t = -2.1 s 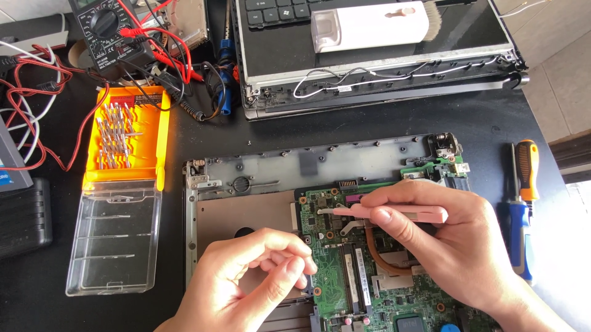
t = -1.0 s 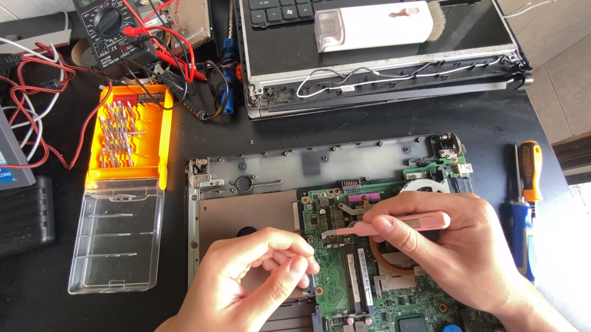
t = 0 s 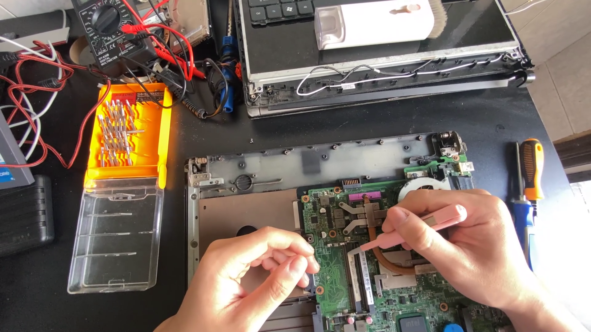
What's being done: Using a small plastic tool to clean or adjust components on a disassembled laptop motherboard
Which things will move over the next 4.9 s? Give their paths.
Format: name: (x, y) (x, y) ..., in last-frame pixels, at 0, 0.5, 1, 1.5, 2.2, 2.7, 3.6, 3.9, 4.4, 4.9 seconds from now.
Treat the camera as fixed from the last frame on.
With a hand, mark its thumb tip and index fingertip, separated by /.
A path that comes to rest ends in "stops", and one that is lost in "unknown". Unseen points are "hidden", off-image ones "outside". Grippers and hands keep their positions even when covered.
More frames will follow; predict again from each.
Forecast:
pink plastic cleaning pen: (409, 232) (408, 236) (407, 252) (406, 268) (406, 261) (406, 261) (421, 232) (422, 229) (419, 244) (417, 250)
right hand: (393, 210)/(393, 236) (392, 213)/(395, 242) (384, 232)/(383, 270) (378, 253)/(416, 280) (382, 243)/(404, 276) (380, 243)/(383, 278) (403, 208)/(399, 257) (401, 204)/(394, 247) (395, 223)/(381, 259) (392, 230)/(447, 271)

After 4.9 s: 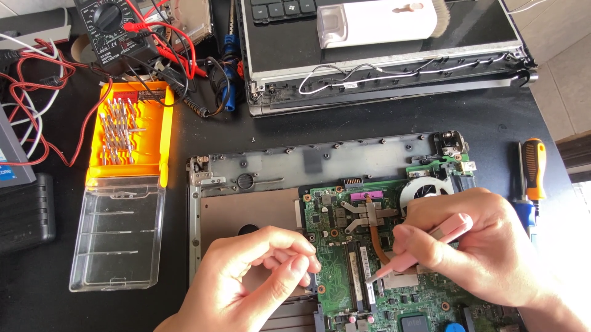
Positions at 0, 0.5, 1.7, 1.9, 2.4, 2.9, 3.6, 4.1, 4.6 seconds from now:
pink plastic cleaning pen: (419, 250) (420, 255) (419, 261) (420, 261) (419, 255) (422, 236) (441, 205) (437, 215) (437, 210)
right hand: (394, 230)/(450, 270) (393, 236)/(458, 264) (390, 245)/(409, 287) (392, 245)/(401, 285) (392, 236)/(450, 265) (401, 215)/(456, 261) (428, 175)/(417, 208) (424, 186)/(413, 221) (423, 183)/(413, 214)

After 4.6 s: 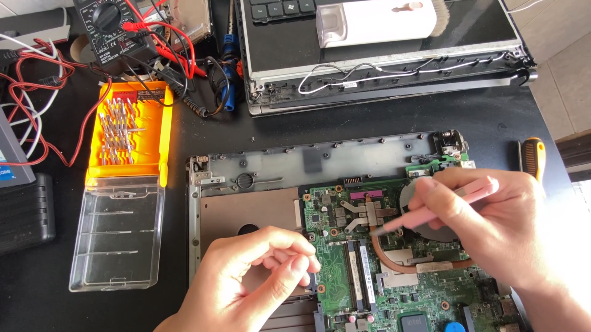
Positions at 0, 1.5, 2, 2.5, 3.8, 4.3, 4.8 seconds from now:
pink plastic cleaning pen: (437, 208) (429, 214) (433, 217) (434, 230) (434, 224) (437, 228) (440, 226)
right hand: (423, 181)/(413, 213) (414, 185)/(406, 221) (415, 189)/(398, 226) (407, 205)/(396, 245) (410, 196)/(396, 240) (416, 195)/(401, 252) (417, 192)/(408, 261)

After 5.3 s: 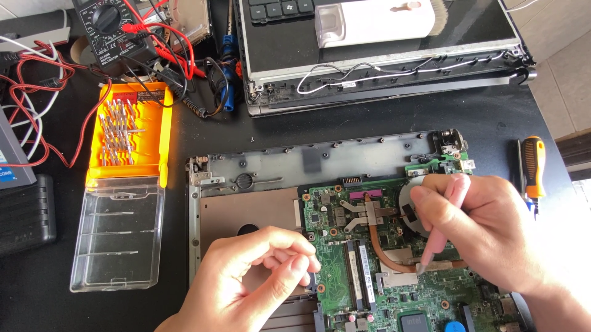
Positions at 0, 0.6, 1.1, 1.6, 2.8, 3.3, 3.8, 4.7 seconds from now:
pink plastic cleaning pen: (442, 224) (436, 226) (438, 225) (439, 226) (429, 216) stops
right hand: (419, 187)/(413, 260) (411, 193)/(404, 252) (411, 192)/(405, 252) (413, 197)/(401, 249) (414, 190)/(393, 228) (413, 189)/(394, 230) (414, 185)/(391, 223) (413, 188)/(395, 227)

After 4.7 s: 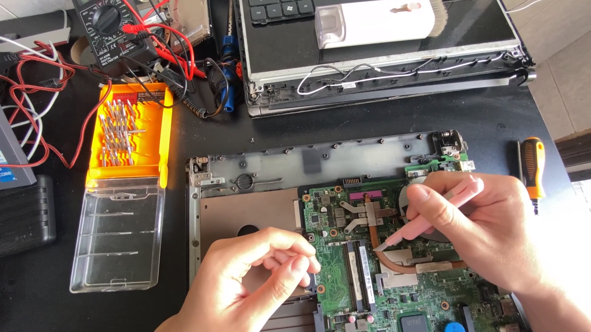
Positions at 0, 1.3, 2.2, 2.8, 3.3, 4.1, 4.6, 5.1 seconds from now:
pink plastic cleaning pen: (429, 216) (433, 225) (434, 222) (434, 214) (434, 212) (434, 205) stops
right hand: (413, 189)/(395, 227) (407, 198)/(391, 237) (410, 192)/(393, 236) (416, 186)/(394, 222) (417, 182)/(398, 223) (419, 174)/(413, 208) (420, 174)/(414, 209) (419, 174)/(415, 213)

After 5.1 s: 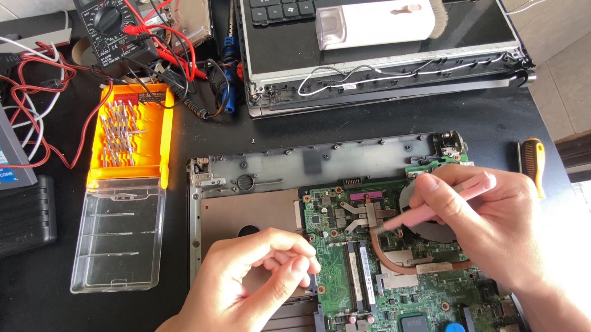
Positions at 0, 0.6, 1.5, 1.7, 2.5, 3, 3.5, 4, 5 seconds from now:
pink plastic cleaning pen: (434, 206) (436, 207) (435, 211) (435, 207) (434, 213) (434, 209) (434, 226) (434, 226) (432, 233)
right hand: (420, 174)/(416, 213) (425, 173)/(416, 208) (421, 182)/(399, 217) (423, 176)/(410, 215) (415, 184)/(395, 221) (418, 179)/(402, 223) (407, 197)/(395, 241) (407, 195)/(396, 241) (405, 211)/(405, 257)

